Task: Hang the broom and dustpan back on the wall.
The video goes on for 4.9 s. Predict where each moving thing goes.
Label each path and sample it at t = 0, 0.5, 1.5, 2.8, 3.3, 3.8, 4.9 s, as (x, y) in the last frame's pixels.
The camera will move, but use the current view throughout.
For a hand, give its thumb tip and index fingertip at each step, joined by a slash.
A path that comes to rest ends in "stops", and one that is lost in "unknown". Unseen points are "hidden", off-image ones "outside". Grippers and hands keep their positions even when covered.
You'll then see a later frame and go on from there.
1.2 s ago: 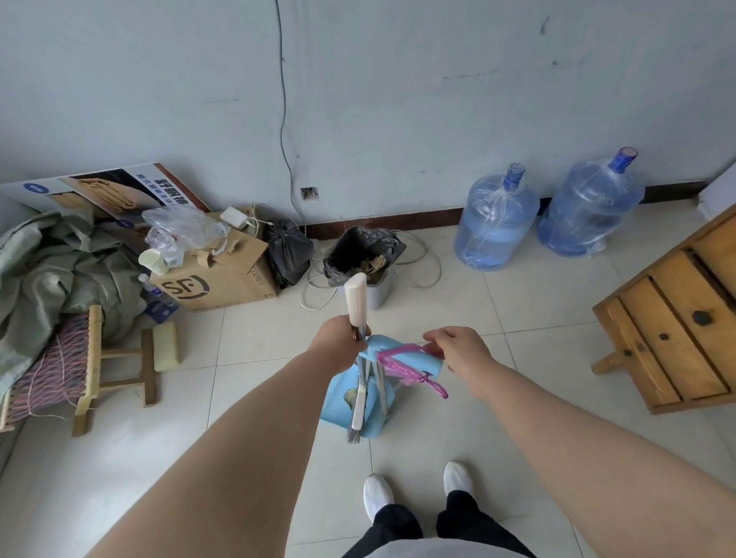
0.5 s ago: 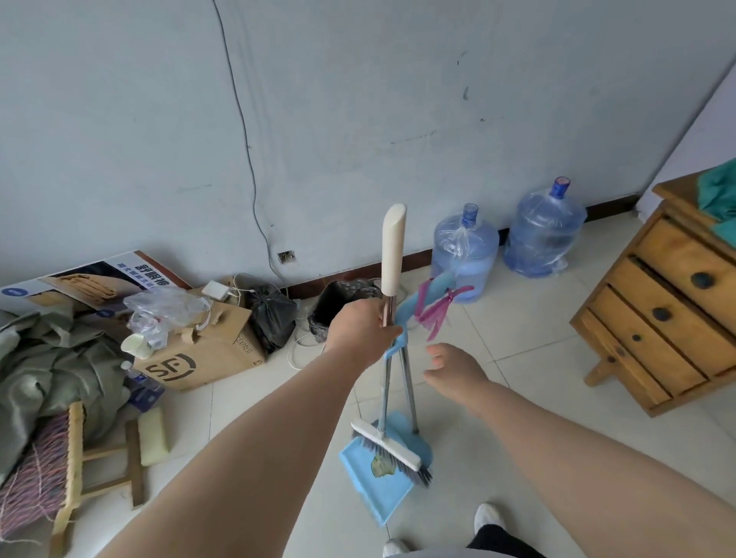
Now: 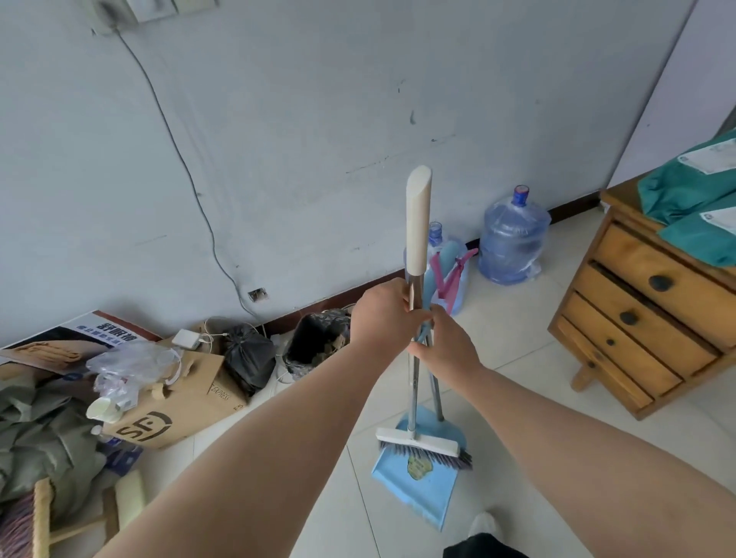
broom and blue dustpan set: (415, 374) (472, 301) (499, 188) (627, 98) (667, 63) (686, 20) outside
left hand: (426, 313)/(415, 305) (456, 241)/(467, 228) (482, 151)/(488, 149) (662, 29)/(676, 15) outside outside outside
right hand: (404, 340)/(416, 318) (465, 261)/(476, 245) (514, 160)/(528, 151) (644, 73)/(662, 60) (682, 46)/(692, 33) outside outside

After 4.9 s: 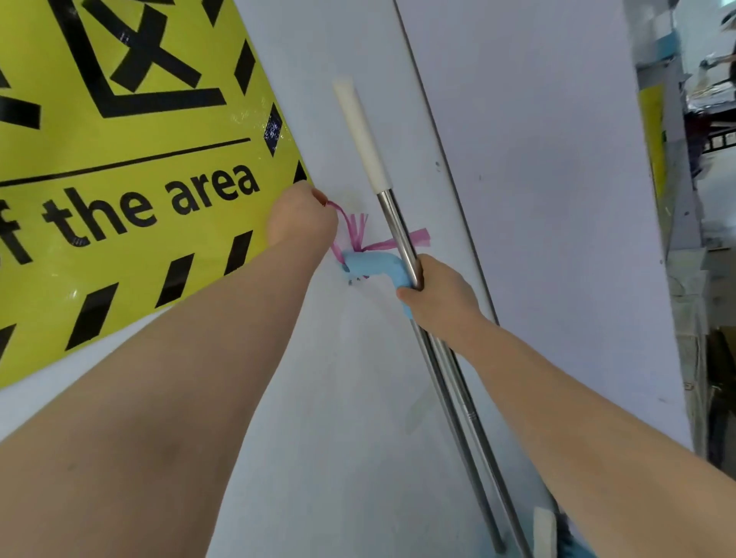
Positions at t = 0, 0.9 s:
broom and blue dustpan set: (443, 357) (450, 404)
left hand: (319, 208)/(323, 200) (326, 253)/(329, 251)
right hand: (402, 284)/(408, 281) (415, 334)/(429, 336)

